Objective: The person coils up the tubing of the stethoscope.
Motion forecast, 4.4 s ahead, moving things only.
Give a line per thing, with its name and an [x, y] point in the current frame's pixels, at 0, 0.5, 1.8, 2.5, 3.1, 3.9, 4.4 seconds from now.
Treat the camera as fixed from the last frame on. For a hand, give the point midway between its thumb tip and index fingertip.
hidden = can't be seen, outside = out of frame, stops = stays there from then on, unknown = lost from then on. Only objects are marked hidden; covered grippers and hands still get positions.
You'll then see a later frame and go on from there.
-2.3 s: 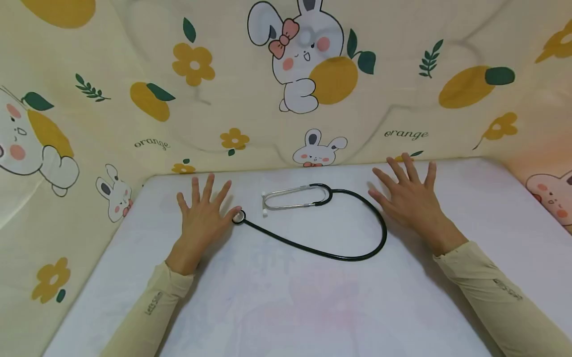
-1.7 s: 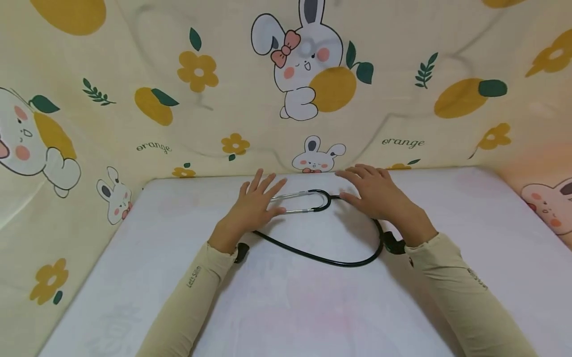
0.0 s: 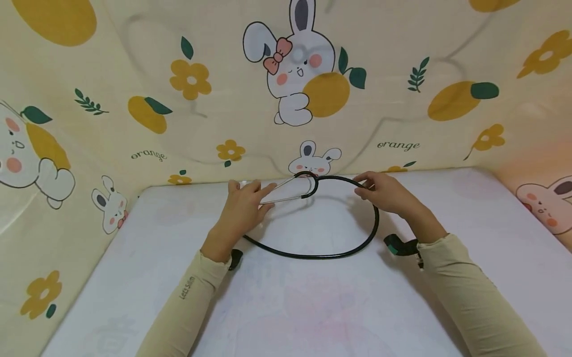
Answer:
black stethoscope: [316, 180] [307, 177] [323, 192] [349, 223] [359, 236] [346, 196] [309, 174]
left hand: [280, 196] [264, 184] [281, 193] [303, 215] [319, 224] [306, 205] [288, 184]
right hand: [358, 187] [363, 190] [385, 148] [346, 177] [334, 188] unknown

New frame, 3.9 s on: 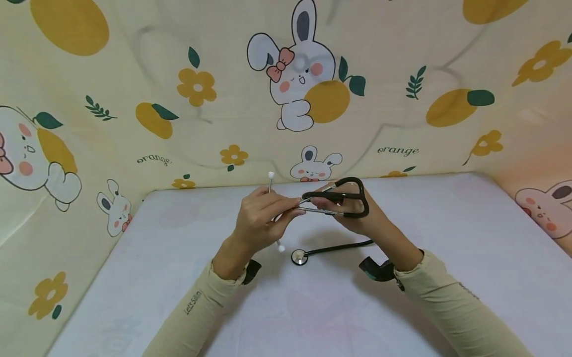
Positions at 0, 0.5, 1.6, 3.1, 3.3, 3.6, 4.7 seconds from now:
black stethoscope: [347, 198] [310, 177] [303, 182] [319, 193] [311, 195] [302, 214] [267, 188]
left hand: [307, 207] [290, 187] [280, 192] [309, 230] [313, 227] [300, 217] [285, 187]

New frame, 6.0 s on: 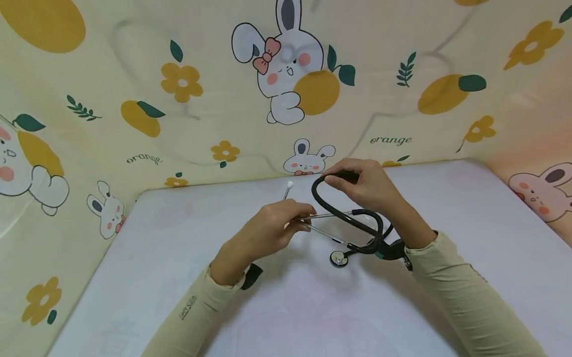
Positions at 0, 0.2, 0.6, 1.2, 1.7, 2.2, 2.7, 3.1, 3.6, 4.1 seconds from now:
black stethoscope: [357, 224] [353, 218] [320, 184] [297, 180] [299, 187] [336, 224] [341, 219] [322, 189] [307, 176] [283, 171]
left hand: [318, 222] [314, 217] [294, 197] [277, 192] [280, 201] [312, 231] [325, 227] [308, 199] [294, 187] [273, 180]
right hand: [330, 179] [323, 189] [310, 205] [304, 218] [308, 212] [327, 191] [327, 188] [318, 191] [320, 178] [298, 210]

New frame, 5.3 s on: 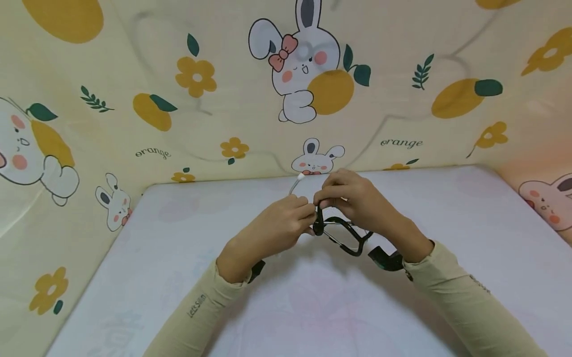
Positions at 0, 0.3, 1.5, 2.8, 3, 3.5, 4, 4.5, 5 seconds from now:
black stethoscope: [335, 228] [345, 223] [301, 169] [295, 178] [303, 188] [327, 220] [340, 225] stops
left hand: [320, 226] [325, 220] [295, 178] [290, 186] [299, 200] [319, 223] [327, 226] stops
right hand: [324, 206] [329, 200] [311, 199] [319, 205] [324, 201] [330, 205] stops

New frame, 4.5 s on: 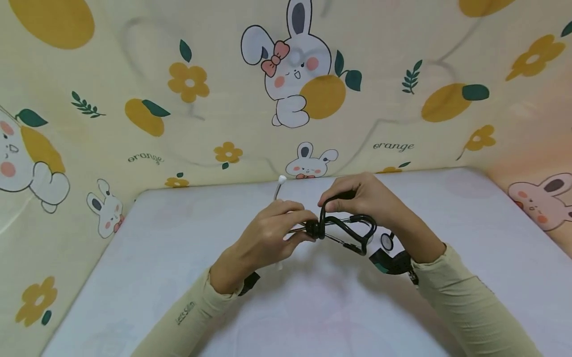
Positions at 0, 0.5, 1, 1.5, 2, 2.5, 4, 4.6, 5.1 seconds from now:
black stethoscope: [333, 227] [329, 227] [319, 209] [300, 188] [287, 179] [293, 191] [318, 222] [309, 209] [310, 215]
left hand: [322, 230] [323, 228] [313, 212] [294, 194] [282, 184] [287, 190] [316, 226] [303, 216] [305, 221]
right hand: [326, 207] [323, 205] [329, 187] [324, 194] [313, 211] [309, 218] [318, 205] [333, 177] [336, 177]

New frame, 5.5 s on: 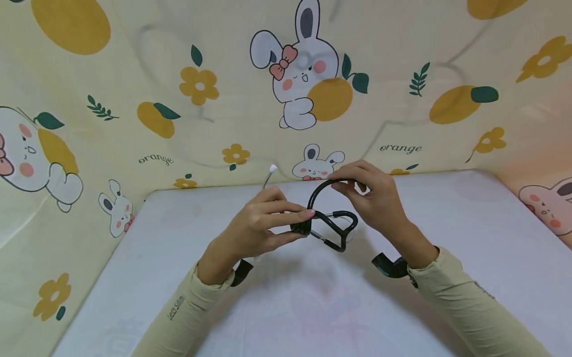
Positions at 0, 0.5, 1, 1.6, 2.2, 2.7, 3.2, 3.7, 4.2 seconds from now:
black stethoscope: [319, 220] [318, 216] [302, 189] [288, 178] [283, 177] [301, 195] [315, 217] [312, 211] [298, 193]
left hand: [314, 227] [313, 219] [297, 193] [285, 181] [283, 180] [297, 194] [319, 217] [313, 212] [294, 195]
right hand: [336, 183] [327, 197] [333, 187] [319, 207] [316, 218] [320, 213] [325, 209] [330, 205] [336, 200]

